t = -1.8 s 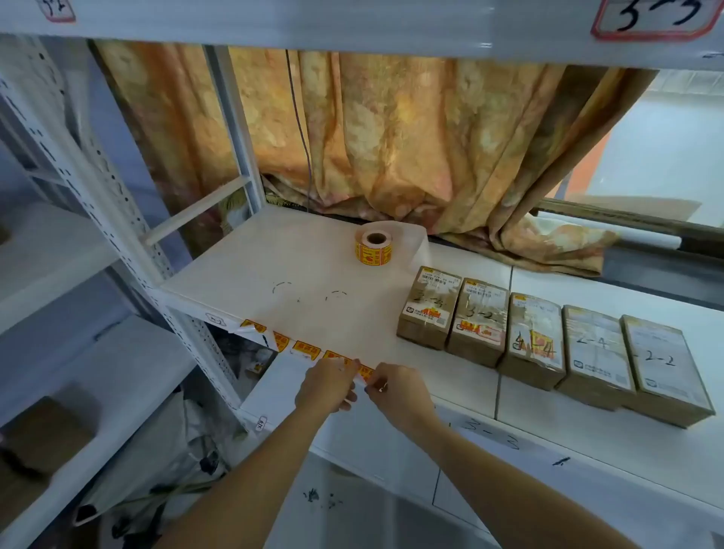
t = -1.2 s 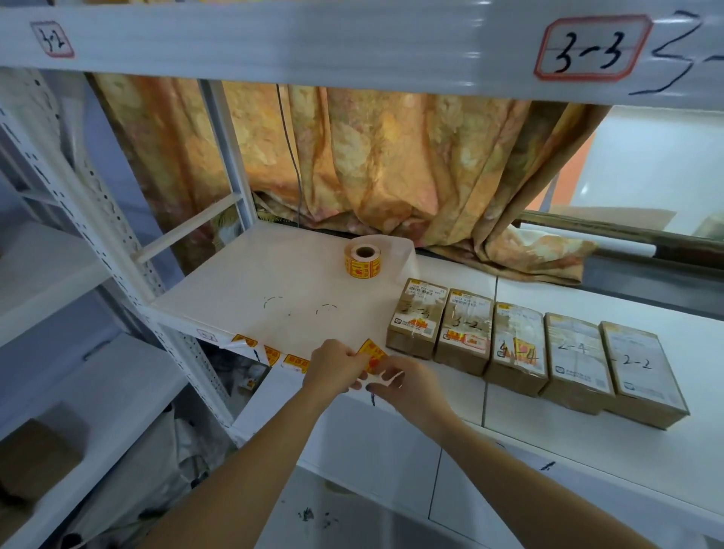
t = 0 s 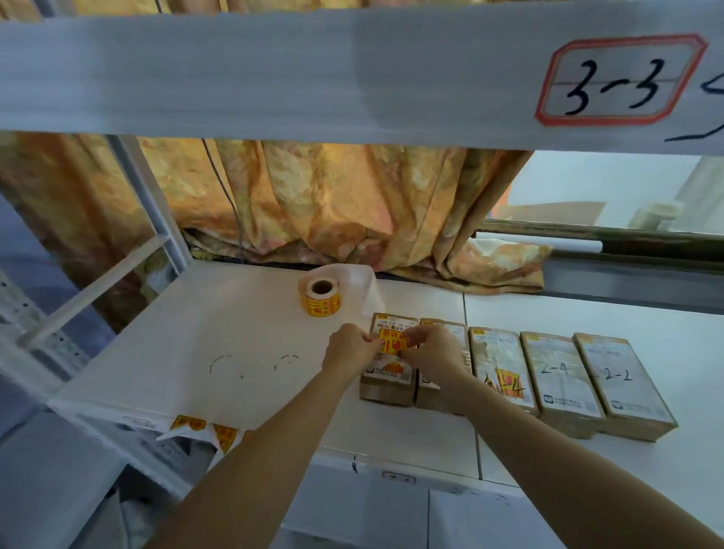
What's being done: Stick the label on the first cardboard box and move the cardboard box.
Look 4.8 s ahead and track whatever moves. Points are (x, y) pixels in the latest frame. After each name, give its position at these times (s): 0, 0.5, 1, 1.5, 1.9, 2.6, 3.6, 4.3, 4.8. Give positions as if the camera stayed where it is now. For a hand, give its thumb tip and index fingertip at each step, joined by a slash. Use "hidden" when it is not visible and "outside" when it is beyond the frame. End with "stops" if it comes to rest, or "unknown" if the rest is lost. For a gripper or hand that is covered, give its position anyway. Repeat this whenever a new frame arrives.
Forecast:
small cardboard box with white printed top: (390, 360) (390, 360) (390, 360) (390, 360) (390, 360) (390, 360) (392, 359) (397, 321) (400, 307)
yellow and red sticker label: (391, 341) (388, 347) (388, 350) (388, 355) (390, 356) (391, 357) (393, 354) (399, 319) (401, 304)
left hand: (382, 336)/(378, 349) (381, 346)/(376, 356) (385, 348)/(376, 351) (389, 348)/(389, 332) (380, 353)/(378, 330) (378, 352)/(377, 334) (377, 352)/(367, 337) (408, 338)/(396, 311) (410, 323)/(401, 302)
right hand: (397, 349)/(401, 333) (393, 355)/(396, 342) (395, 357)/(393, 343) (397, 358)/(389, 343) (401, 357)/(398, 344) (403, 356)/(400, 345) (418, 348)/(415, 334) (435, 411)/(426, 378) (437, 428)/(427, 388)

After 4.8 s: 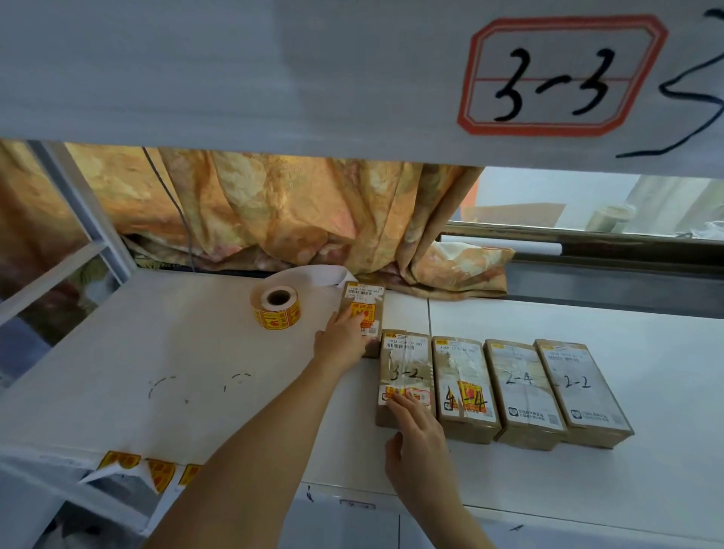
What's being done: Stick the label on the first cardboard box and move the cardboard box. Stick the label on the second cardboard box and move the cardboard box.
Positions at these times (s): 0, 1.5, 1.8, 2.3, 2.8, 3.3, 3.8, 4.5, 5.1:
yellow and red sticker label: (233, 482) (233, 482) (233, 482) (227, 487) (225, 493) (232, 491) (274, 462) (412, 409) (422, 423)
left hand: (372, 334)/(362, 311) (228, 462)/(239, 459) (195, 488)/(207, 485) (205, 509)/(212, 477) (214, 497)/(219, 472) (222, 488)/(226, 487) (271, 461)/(267, 460) (404, 414)/(407, 401) (412, 420)/(410, 407)
right hand: (398, 449)/(387, 405) (327, 437)/(318, 416) (281, 467)/(274, 444) (243, 492)/(249, 475) (247, 502)/(251, 496) (251, 502)/(256, 499) (278, 490)/(282, 448) (424, 412)/(417, 402) (425, 438)/(425, 407)

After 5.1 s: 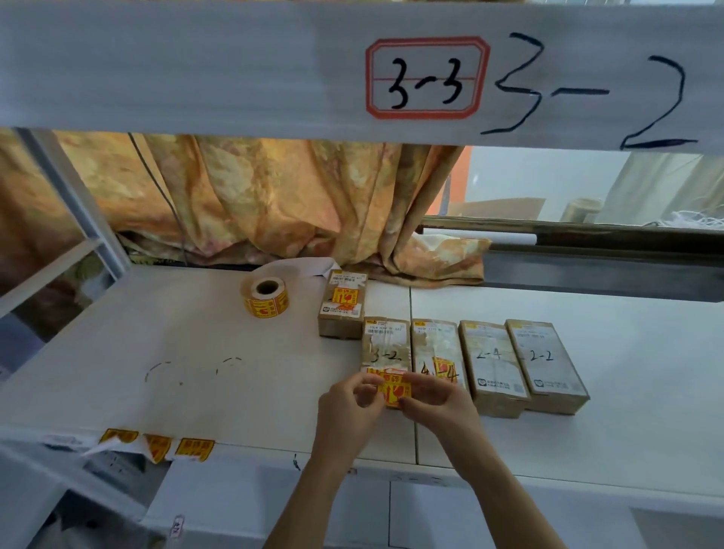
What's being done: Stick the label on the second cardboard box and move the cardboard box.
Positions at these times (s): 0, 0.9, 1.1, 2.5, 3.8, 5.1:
yellow and red sticker label: (394, 388) (385, 364) (386, 365) (384, 368) (383, 368) (388, 349)
left hand: (387, 389)/(386, 378) (380, 362)/(378, 352) (381, 362)/(380, 352) (372, 367)/(371, 346) (370, 368)/(372, 349) (379, 362)/(377, 343)
right hand: (398, 404)/(399, 377) (390, 368)/(390, 353) (389, 369)/(389, 354) (400, 369)/(395, 356) (401, 391)/(402, 368) (402, 366)/(397, 362)

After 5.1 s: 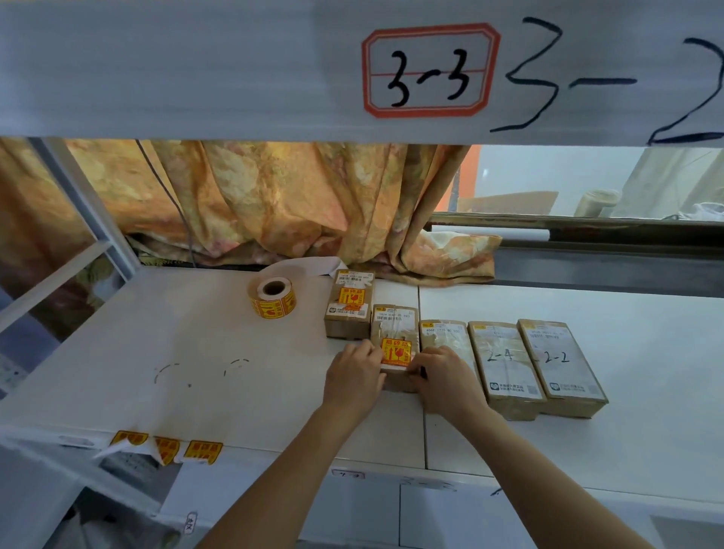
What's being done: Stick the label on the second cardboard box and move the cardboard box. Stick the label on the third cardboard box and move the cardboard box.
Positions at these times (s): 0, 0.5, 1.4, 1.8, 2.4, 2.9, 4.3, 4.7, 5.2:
cardboard box marked 3-2: (395, 345) (395, 314) stops
yellow and red sticker label: (396, 351) (396, 319) (394, 311) stops
yellow and red sticker label: (204, 451) (204, 451) (204, 451) (204, 451) (204, 451) (204, 451) (204, 453) (214, 428) (302, 358)
left hand: (386, 364)/(385, 345) (375, 356)/(377, 340) (382, 330)/(381, 308) (378, 329)/(379, 305) (348, 338)/(354, 327) (245, 386)/(255, 374) (176, 463)/(186, 479) (186, 430)/(192, 434) (291, 362)/(288, 369)
right hand: (410, 368)/(406, 364) (416, 333)/(407, 335) (418, 347)/(405, 323) (418, 350)/(410, 320) (400, 353)/(395, 349) (309, 392)/(297, 393) (202, 472)/(204, 469) (204, 455)/(207, 457) (313, 363)/(300, 359)

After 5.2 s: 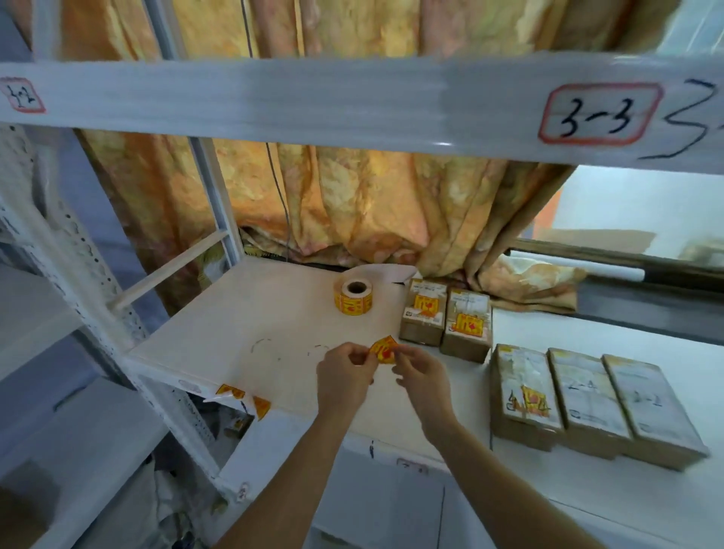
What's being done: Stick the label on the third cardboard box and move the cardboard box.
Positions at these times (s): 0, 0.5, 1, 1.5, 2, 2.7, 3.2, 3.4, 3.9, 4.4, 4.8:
yellow and red sticker label: (385, 350) (503, 360) (539, 376) (537, 396) (529, 396) stops
left hand: (379, 349)/(374, 356) (500, 364)/(478, 342) (527, 373)/(518, 359) (527, 392)/(532, 369) (523, 385)/(516, 377) (531, 390)/(533, 376) (521, 397)/(517, 374) (521, 398)/(515, 377) (522, 398)/(517, 376) (519, 404)/(512, 386) (523, 420)/(518, 402)
right hand: (397, 354)/(386, 349) (503, 371)/(509, 353) (543, 392)/(549, 367) (540, 407)/(541, 386) (532, 405)/(533, 381) (532, 398)/(526, 384) (538, 403)/(535, 386) (539, 402)/(534, 387) (537, 413)/(538, 398) (541, 411)/(538, 393) (541, 436)/(539, 429)

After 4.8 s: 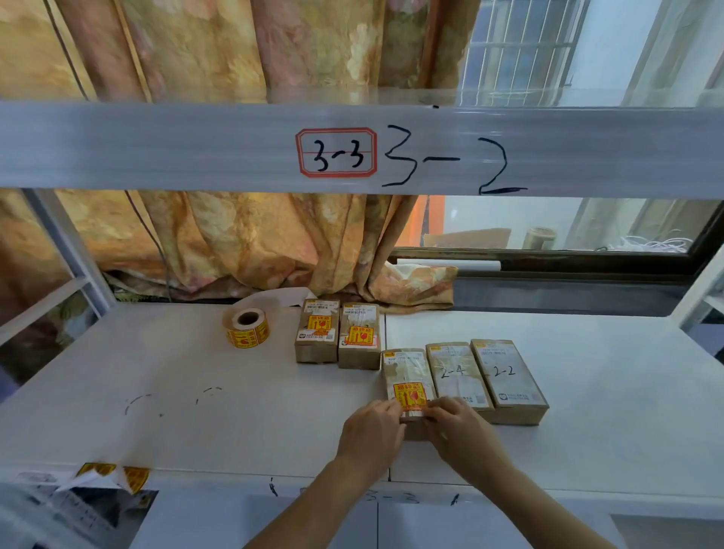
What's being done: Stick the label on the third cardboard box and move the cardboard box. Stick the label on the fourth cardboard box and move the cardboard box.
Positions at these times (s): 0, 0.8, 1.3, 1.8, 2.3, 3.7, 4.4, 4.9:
cardboard box marked 4-4: (409, 391) (410, 391) (410, 372) (404, 342) (403, 335) (394, 342) stops
yellow and red sticker label: (409, 396) (410, 396) (410, 377) (404, 345) (403, 337) (394, 341) stops
yellow and red sticker label: (136, 478) (136, 478) (136, 478) (136, 478) (136, 478) (136, 478) (128, 476) (132, 456)
left hand: (407, 416)/(403, 401) (405, 442)/(400, 425) (395, 406)/(395, 397) (387, 368)/(391, 366) (385, 371)/(387, 343) (127, 480)/(122, 466) (126, 466)/(119, 496) (130, 460)/(128, 476)
right hand: (425, 427)/(423, 421) (434, 467)/(425, 426) (430, 434)/(423, 403) (415, 379)/(412, 349) (413, 371)/(417, 342) (184, 474)/(181, 444) (142, 498)/(146, 474) (157, 462)/(163, 459)

